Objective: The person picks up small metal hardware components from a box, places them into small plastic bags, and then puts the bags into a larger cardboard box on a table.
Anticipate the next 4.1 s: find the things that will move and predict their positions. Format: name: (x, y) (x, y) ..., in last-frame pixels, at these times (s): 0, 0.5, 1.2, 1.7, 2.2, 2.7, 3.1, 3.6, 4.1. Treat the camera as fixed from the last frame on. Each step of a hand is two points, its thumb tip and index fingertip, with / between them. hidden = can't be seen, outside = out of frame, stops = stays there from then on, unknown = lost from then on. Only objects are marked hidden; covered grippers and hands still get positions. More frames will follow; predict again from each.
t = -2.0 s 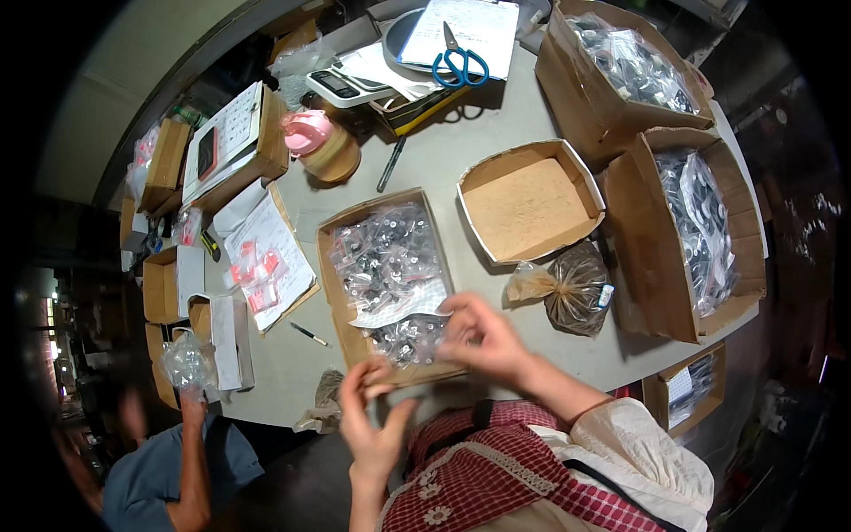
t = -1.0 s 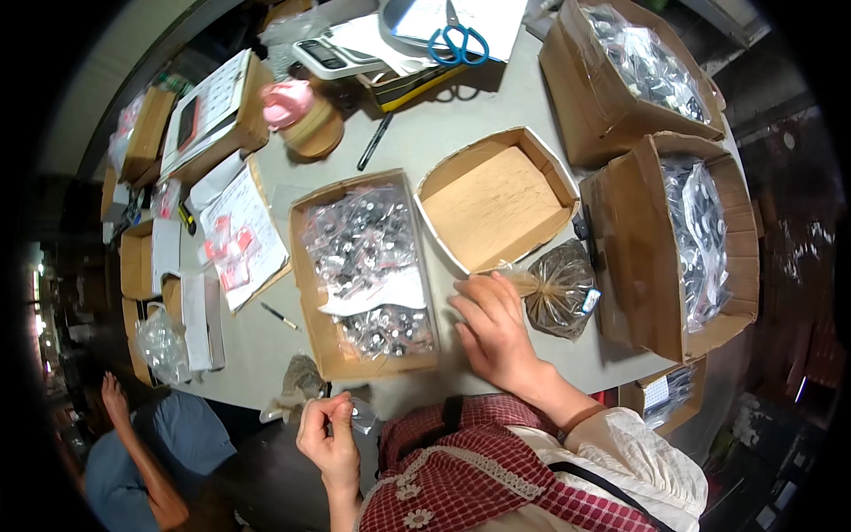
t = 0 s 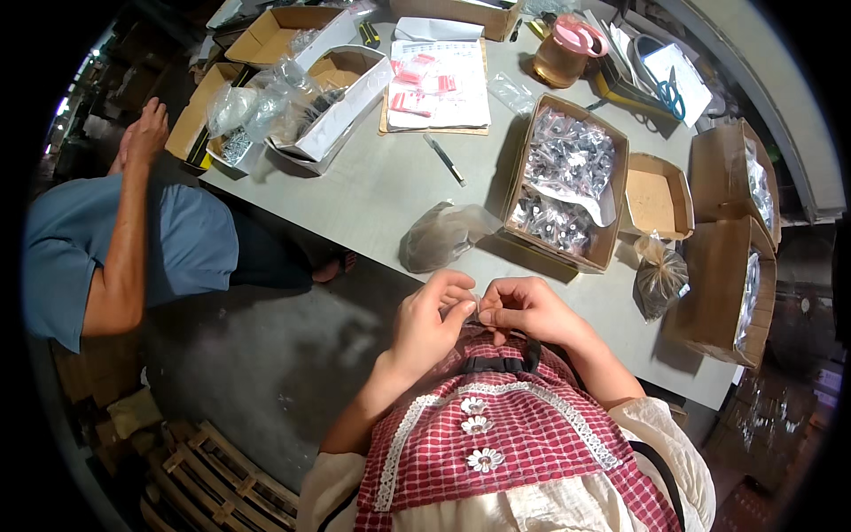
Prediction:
small clear zip bag of hardware: (475, 314) (478, 311) (478, 313) (466, 301) hidden hidden hidden (405, 291) (435, 305)
open plastic bag of dark metal parts: (443, 235) (443, 235) (443, 235) (443, 235) (443, 235) (450, 220) (447, 238) (431, 238) (433, 239)
left hand: (470, 303)/(464, 284) (482, 317)/(471, 323) (480, 330)/(470, 292) (464, 319)/(448, 275) (455, 294)/(451, 299) (441, 241)/(438, 241) (414, 274)/(411, 273) (425, 271)/(416, 276) (451, 288)/(442, 287)
right hand: (485, 317)/(485, 316) (477, 328)/(487, 335) (484, 309)/(495, 307) (467, 298)/(477, 298) (465, 304)/(474, 293) (479, 232)/(460, 208) (488, 246)/(485, 245) (450, 225)/(452, 210) (464, 229)/(463, 213)

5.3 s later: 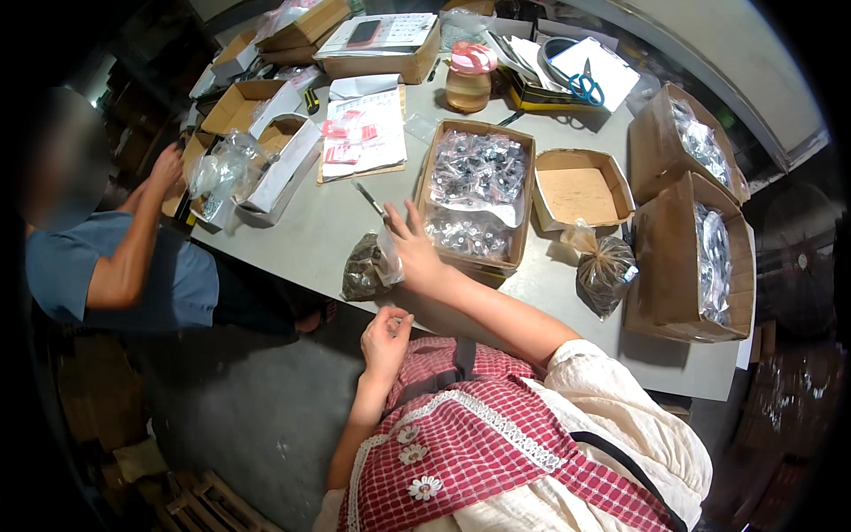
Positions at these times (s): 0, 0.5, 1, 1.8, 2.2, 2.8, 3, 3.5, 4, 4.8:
small clear zip bag of hardware: (398, 322) (406, 311) (425, 306) (501, 308) (495, 301) (496, 289) (498, 286) (535, 242) (498, 267) (477, 316)
small dark metal part: hidden (412, 251) (507, 291) (530, 306) (500, 296) hidden hidden hidden hidden hidden
left hand: (409, 317)/(401, 316) (423, 307)/(414, 307) (438, 305)/(428, 304) (512, 316)/(516, 306) (507, 312)/(514, 299) (507, 296)/(507, 277) (509, 296)/(509, 256) (471, 272)/(476, 254) (490, 262)/(491, 256) (470, 298)/(469, 302)
right hand: (390, 263)/(387, 242) (420, 259)/(425, 252) (504, 294)/(507, 279) (538, 316)/(537, 302) (509, 304)/(508, 283) (497, 298)/(503, 287) (514, 292)/(518, 280) (539, 265)/(542, 258) (506, 262)/(509, 250) (490, 306)/(492, 310)

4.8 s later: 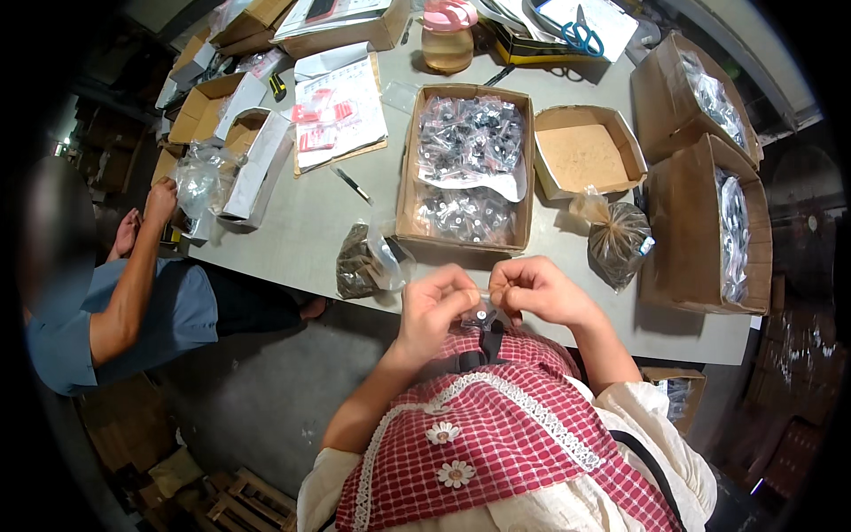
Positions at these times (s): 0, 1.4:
small clear zip bag of hardware: (483, 313) (443, 294)
left hand: (473, 293)/(472, 298) (397, 268)/(371, 219)
right hand: (495, 300)/(498, 304) (449, 297)/(448, 284)

